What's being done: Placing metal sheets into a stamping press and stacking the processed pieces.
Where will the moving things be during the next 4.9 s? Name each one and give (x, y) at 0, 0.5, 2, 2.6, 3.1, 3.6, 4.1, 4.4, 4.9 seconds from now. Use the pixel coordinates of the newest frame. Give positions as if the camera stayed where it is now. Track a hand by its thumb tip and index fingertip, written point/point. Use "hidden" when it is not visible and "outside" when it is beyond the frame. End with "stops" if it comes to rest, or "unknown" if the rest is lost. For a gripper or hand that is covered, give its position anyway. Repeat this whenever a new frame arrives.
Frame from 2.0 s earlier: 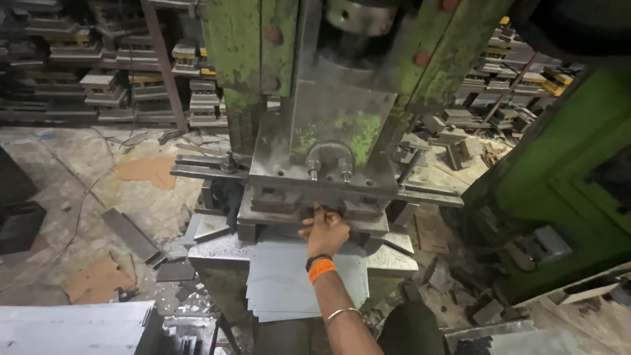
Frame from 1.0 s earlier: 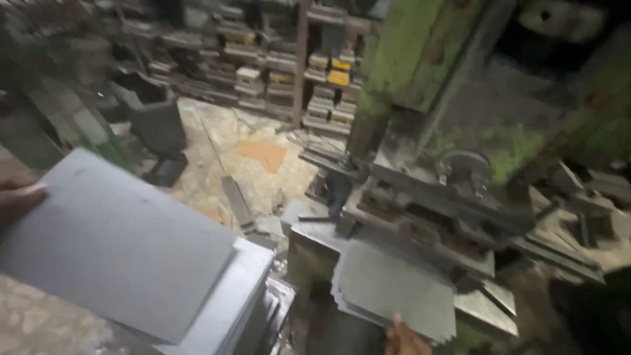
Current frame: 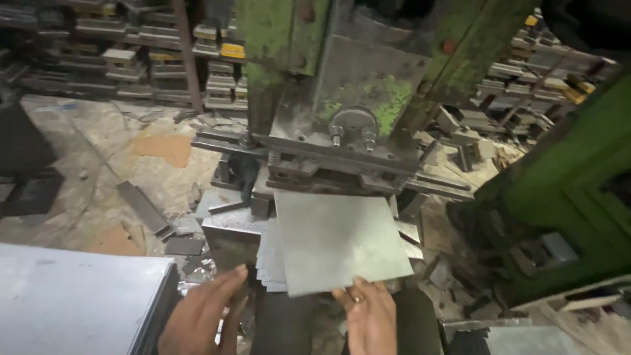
gray metal sheet: (338, 240) (325, 221) (337, 185) (330, 184) (332, 187) (333, 191) (302, 266) (308, 276) (308, 276)
gray metal sheet: (74, 306) (74, 306) (74, 306) (74, 306) (74, 306) (74, 306) (74, 306) (29, 354) (20, 309)
left hand: (242, 307)/(244, 276) outside/(264, 332) outside (302, 284)/(305, 264) (294, 255)/(297, 251) (292, 256)/(297, 250) (210, 208)/(191, 189) (14, 262)/outside outside
right hand: (360, 282)/(360, 271) (328, 263)/(332, 262) (336, 194)/(334, 196) (331, 190)/(326, 205) (328, 194)/(325, 204) (337, 197)/(335, 200) (319, 282)/(313, 304) (316, 284)/(309, 280) outside/(184, 346)

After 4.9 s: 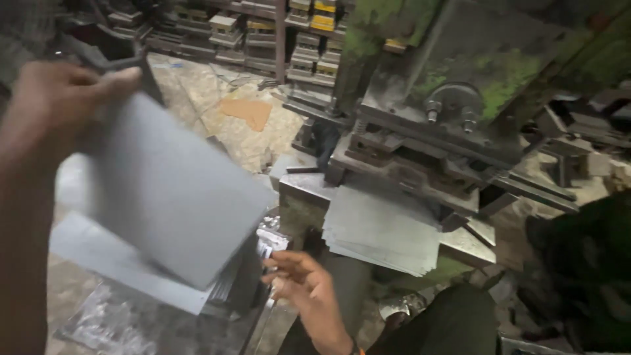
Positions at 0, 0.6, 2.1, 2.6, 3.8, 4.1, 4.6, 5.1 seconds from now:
gray metal sheet: (173, 187) (408, 205) (423, 161) (416, 164) (388, 230) stops
gray metal sheet: (123, 264) (123, 264) (123, 264) (123, 264) (136, 228) (176, 207) (401, 207) (412, 193)
left hand: (136, 85)/(114, 100) (354, 168)/(356, 169) (382, 198)/(382, 196) (380, 190)/(382, 188) (126, 142)/(96, 168) (185, 82)/(159, 116) (356, 164)/(352, 162) (356, 172)/(351, 171)
right hand: (275, 287)/(274, 255) (408, 241)/(407, 245) (419, 169)/(412, 176) (413, 171)/(407, 175) (387, 254)/(380, 259) (351, 259)/(343, 262) (451, 261)/(439, 250) (413, 227)/(427, 220)

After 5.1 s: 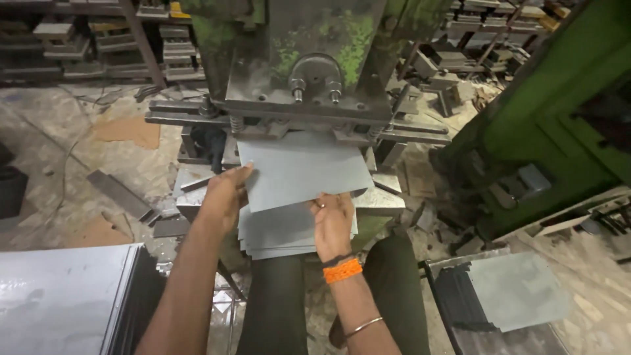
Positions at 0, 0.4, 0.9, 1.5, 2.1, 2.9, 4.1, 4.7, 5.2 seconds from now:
gray metal sheet: (304, 171) (313, 162) (315, 135) (320, 135) (319, 132) (307, 185) (235, 233) stops
gray metal sheet: (54, 304) (54, 304) (54, 304) (54, 304) (54, 304) (54, 304) (51, 287) (36, 207) (294, 184)
left hand: (250, 165)/(249, 166) (264, 180)/(261, 174) (264, 176)/(269, 172) (275, 183)/(277, 179) (283, 174)/(286, 172) outside outside outside (239, 190)/(243, 185)
right hand: (323, 199)/(332, 189) (320, 185)/(324, 176) (317, 143)/(314, 146) (316, 147)/(316, 149) (316, 141)/(317, 152) (314, 208)/(308, 211) (142, 227)/(178, 269) (202, 253)/(197, 228) (311, 220)/(316, 228)

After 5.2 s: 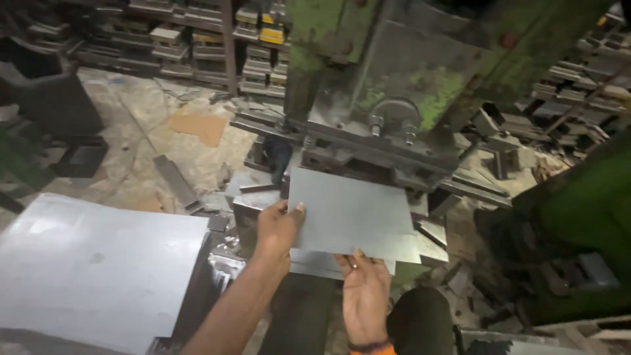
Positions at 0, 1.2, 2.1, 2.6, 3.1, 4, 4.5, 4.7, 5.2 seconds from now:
gray metal sheet: (350, 214) (373, 166) (370, 172) (364, 181) (338, 236) (338, 246) stops
gray metal sheet: (94, 268) (94, 268) (94, 268) (96, 280) (126, 230) (376, 174) (374, 174) (372, 170) (368, 172)
left hand: (299, 208)/(302, 203) (323, 229)/(327, 227) (333, 231)/(339, 228) (89, 237)/(32, 242) (56, 180)/(61, 189) (305, 202)/(313, 208) (316, 210)/(322, 214) (319, 211)/(326, 214) (324, 208)/(330, 212)
right hand: (361, 253)/(364, 262) (370, 178)/(364, 186) (370, 180)/(361, 189) (369, 190)/(364, 195) (342, 262)/(336, 285) (362, 182)/(360, 185) (368, 184)/(364, 186) (364, 182)/(362, 192) (362, 182)/(356, 190)

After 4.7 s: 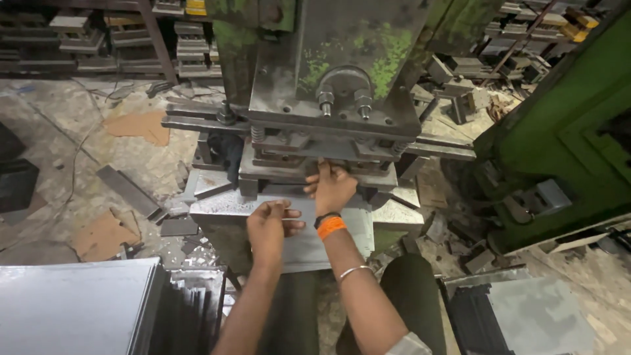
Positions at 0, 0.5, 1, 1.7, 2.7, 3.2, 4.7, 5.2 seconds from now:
gray metal sheet: (327, 150) (324, 152) (321, 152) (315, 216) (294, 233) stops
gray metal sheet: (67, 310) (67, 310) (67, 310) (67, 310) (18, 240) (307, 184) (323, 145) (323, 146)
left hand: (280, 204)/(288, 206) (285, 201)/(293, 203) (282, 189)/(290, 192) (120, 214)/(65, 200) outside (238, 174)/(245, 178) (282, 199)/(289, 210) (280, 199)/(287, 211)
right hand: (322, 163)/(321, 175) (319, 164)/(316, 174) (318, 163)/(313, 169) (315, 245)/(313, 249) (155, 319)/(157, 266) (324, 227)/(328, 223) (318, 157)/(316, 156) (318, 157)/(312, 163)

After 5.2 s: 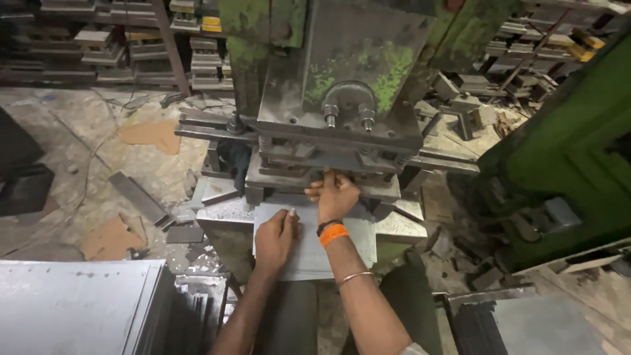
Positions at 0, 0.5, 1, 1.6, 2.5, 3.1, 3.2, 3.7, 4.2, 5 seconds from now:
gray metal sheet: (333, 161) (333, 165) (324, 172) (325, 179) (303, 260) stops
gray metal sheet: (64, 310) (64, 310) (64, 310) (36, 334) (312, 222) (330, 203) (330, 195) (332, 165) (335, 163) (328, 169)
left hand: (292, 212)/(298, 224) (293, 218)/(299, 223) (114, 229)/(72, 214) outside (234, 200)/(237, 218) (251, 201)/(271, 215) (254, 204)/(279, 219) (268, 211)/(290, 221) (277, 215)/(295, 224) (277, 214)/(295, 223)
right hand: (329, 172)/(323, 178) (330, 175)/(326, 175) (321, 205)/(318, 206) (335, 192)/(330, 195) (347, 295)/(353, 285) (342, 233)/(347, 239) (339, 226)/(343, 231) (327, 176)/(322, 178) (329, 176)/(327, 180) (322, 176)/(319, 186)

